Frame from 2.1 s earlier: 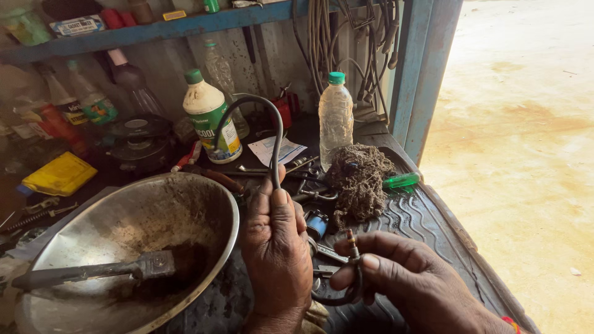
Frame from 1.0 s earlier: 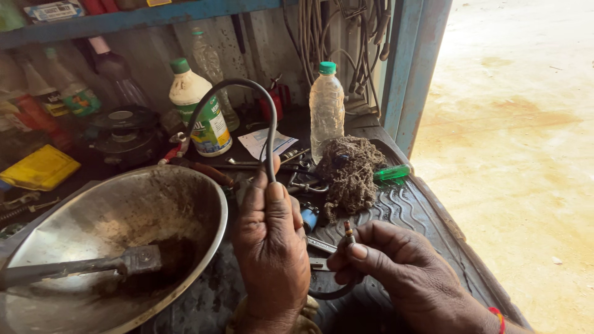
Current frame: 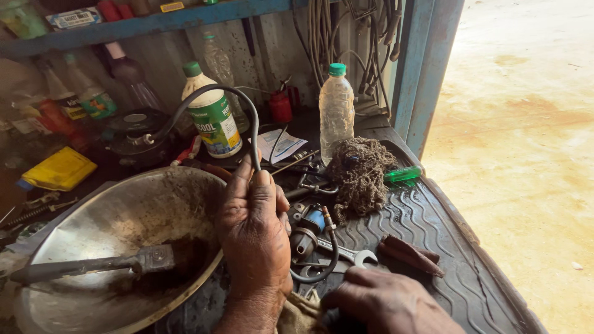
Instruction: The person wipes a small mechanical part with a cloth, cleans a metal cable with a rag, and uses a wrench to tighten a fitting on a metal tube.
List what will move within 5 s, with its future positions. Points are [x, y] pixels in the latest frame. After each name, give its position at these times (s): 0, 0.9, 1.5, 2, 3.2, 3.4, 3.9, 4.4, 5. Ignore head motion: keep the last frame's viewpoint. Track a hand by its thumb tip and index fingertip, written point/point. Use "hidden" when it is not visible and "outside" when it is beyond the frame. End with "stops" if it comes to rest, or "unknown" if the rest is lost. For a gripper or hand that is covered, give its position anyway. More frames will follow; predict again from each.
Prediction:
bent dark metal tube with end fittings: [257, 165] [267, 174] [296, 187] [296, 181] [272, 180] [280, 181] [276, 172] [298, 177] [304, 181]
dirty yellowish cloth: [300, 315] [358, 265] [364, 275] [381, 287] [358, 282] [364, 288] [365, 273] [359, 289] [351, 298]
left hand: [265, 172]/[265, 147] [278, 183]/[271, 151] [306, 202]/[301, 164] [297, 191]/[307, 167] [280, 191]/[279, 160] [291, 191]/[286, 153] [279, 181]/[287, 158] [303, 188]/[309, 166] [302, 186]/[310, 163]
right hand: [335, 317]/[328, 300] [381, 247]/[371, 223] [375, 262]/[394, 245] [393, 261]/[396, 241] [369, 261]/[365, 219] [369, 260]/[388, 237] [396, 224]/[368, 213] [376, 260]/[354, 242] [363, 289]/[356, 281]

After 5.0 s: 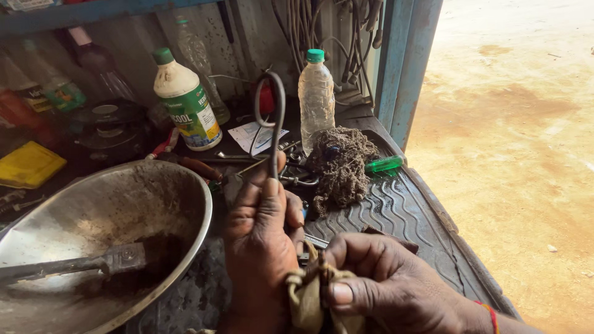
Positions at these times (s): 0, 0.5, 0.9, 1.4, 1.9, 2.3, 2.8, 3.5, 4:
bent dark metal tube with end fittings: [274, 171] [235, 163] [263, 168] [278, 173] [287, 171] [271, 165] [259, 160] [232, 142] [335, 195]
dirty yellowish cloth: [317, 297] [348, 288] [331, 278] [349, 284] [340, 295] [333, 291] [335, 270] [278, 286] outside
left hand: [272, 177]/[282, 152] [241, 173]/[246, 150] [269, 180]/[271, 153] [281, 188]/[283, 151] [285, 177]/[302, 159] [274, 176]/[285, 152] [262, 171]/[272, 149] [240, 161]/[239, 124] [341, 207]/[343, 185]
right hand: [335, 284]/[330, 275] [358, 220]/[340, 237] [341, 250]/[319, 246] [343, 261]/[338, 263] [340, 273]/[333, 276] [337, 261]/[357, 278] [373, 213]/[348, 227] outside/[286, 301] [404, 210]/[404, 203]

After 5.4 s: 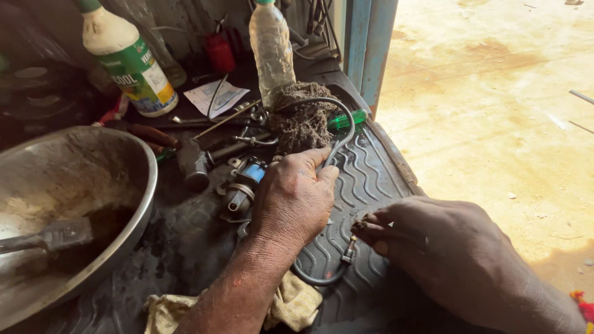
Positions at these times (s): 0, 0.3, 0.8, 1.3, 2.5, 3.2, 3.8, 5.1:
folded reddish-brown sandpaper: [362, 226] [346, 244] [338, 247] [348, 246] [345, 230] [363, 260] [369, 257] hidden
left hand: [337, 165]/[328, 148] [326, 163]/[327, 162] [329, 165]/[332, 164] [330, 166]/[332, 159] [327, 169]/[330, 164] [327, 169]/[328, 166] [328, 165]/[329, 162] [326, 166]/[326, 161]
right hand: [377, 245]/[374, 226] [361, 253]/[357, 244] [352, 256]/[334, 250] [367, 236]/[350, 227] [344, 229]/[337, 218] [381, 275]/[355, 260] [394, 268]/[362, 256] [361, 253]/[339, 244]

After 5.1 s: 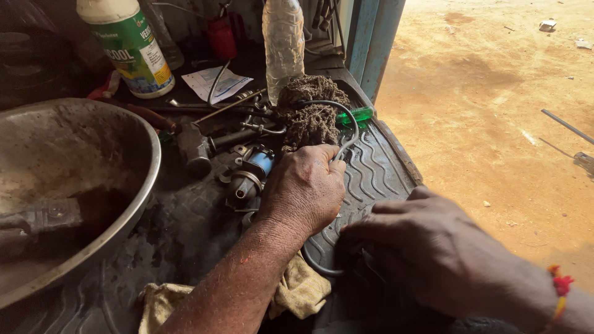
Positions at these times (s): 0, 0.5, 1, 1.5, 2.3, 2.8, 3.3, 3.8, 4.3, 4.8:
bent dark metal tube with end fittings: [337, 157] [322, 126] [319, 116] [314, 114] [346, 94] [350, 132] [344, 154] [341, 156] [343, 151] [349, 152]
folded reddish-brown sandpaper: hidden [383, 234] [357, 202] [351, 200] [364, 213] [366, 244] [378, 226] [367, 232] [356, 235] [369, 234]
left hand: [341, 162]/[337, 158] [335, 125]/[329, 121] [328, 109]/[327, 101] [324, 113]/[319, 98] [346, 120]/[337, 77] [356, 138]/[353, 113] [335, 148]/[350, 152] [329, 144]/[346, 148] [335, 133]/[352, 139] [341, 131]/[357, 136]
right hand: [376, 248]/[353, 239] [413, 256]/[396, 234] [373, 205]/[360, 195] [381, 196]/[362, 190] [359, 230]/[344, 203] [352, 239]/[353, 234] [385, 200]/[381, 188] [383, 212]/[370, 207] [374, 219]/[358, 199] [366, 228]/[369, 218]

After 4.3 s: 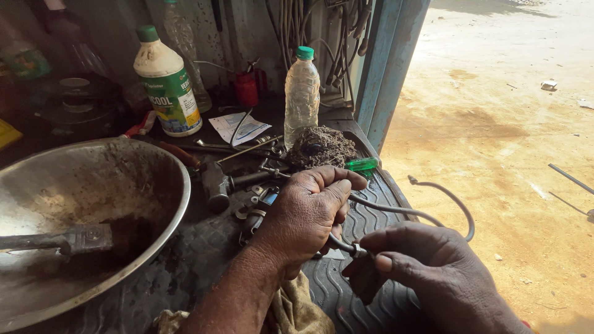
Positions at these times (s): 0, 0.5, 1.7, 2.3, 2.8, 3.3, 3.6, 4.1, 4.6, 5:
bent dark metal tube with end fittings: [355, 199] [361, 200] [386, 201] [378, 201] [374, 197] [342, 155] [355, 170] [370, 188] [352, 179] [352, 179]
folded reddish-brown sandpaper: [365, 276] [377, 276] [385, 281] [378, 285] [373, 289] [378, 285] [384, 259] [366, 270] [388, 274] [374, 259]
left hand: [349, 183]/[364, 189] [355, 182]/[368, 186] [378, 188]/[382, 171] [372, 188]/[375, 169] [369, 184]/[371, 165] [329, 146]/[333, 114] [347, 162]/[349, 129] [366, 179]/[367, 149] [343, 167]/[346, 142] [343, 165]/[346, 141]
right hand: [381, 262]/[368, 242] [375, 270]/[377, 260] [375, 262]/[375, 272] [374, 260]/[382, 272] [370, 269]/[376, 272] [387, 248]/[379, 263] [401, 226]/[389, 235] [375, 260]/[370, 252] [388, 240]/[377, 244] [381, 263]/[380, 247]

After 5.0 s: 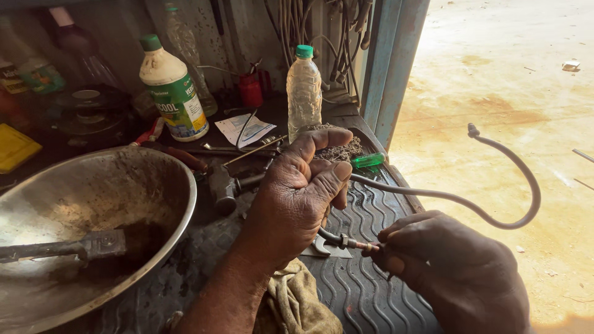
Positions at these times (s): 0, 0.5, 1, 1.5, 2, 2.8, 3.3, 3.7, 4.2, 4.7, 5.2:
bent dark metal tube with end fittings: [357, 179] [371, 190] [368, 206] [367, 216] [376, 202] [335, 145] [318, 140] [371, 172] [331, 158] [316, 153] [341, 165]
dirty yellowish cloth: [299, 300] [299, 300] [299, 300] [299, 300] [299, 300] [299, 300] [288, 298] [359, 301] [335, 314] [331, 325] [331, 325]
folded reddish-brown sandpaper: [383, 260] [385, 273] [392, 284] [376, 305] [394, 301] [359, 208] [330, 212] stops
left hand: [347, 165]/[350, 140] [365, 172]/[368, 151] [362, 186]/[365, 182] [363, 194]/[366, 188] [368, 183]/[371, 170] [319, 136]/[324, 113] [299, 135]/[303, 115] [359, 168]/[370, 151] [317, 154]/[327, 137] [303, 148]/[309, 126] [330, 158]/[337, 138]
right hand: [391, 264]/[389, 247] [388, 278]/[396, 270] [393, 272]/[402, 276] [388, 281]/[395, 276] [396, 280]/[399, 280] [387, 194]/[374, 188] [308, 295]/[285, 264] [408, 301]/[430, 303] [360, 292]/[362, 291] [302, 270]/[293, 249] [326, 277]/[322, 266]

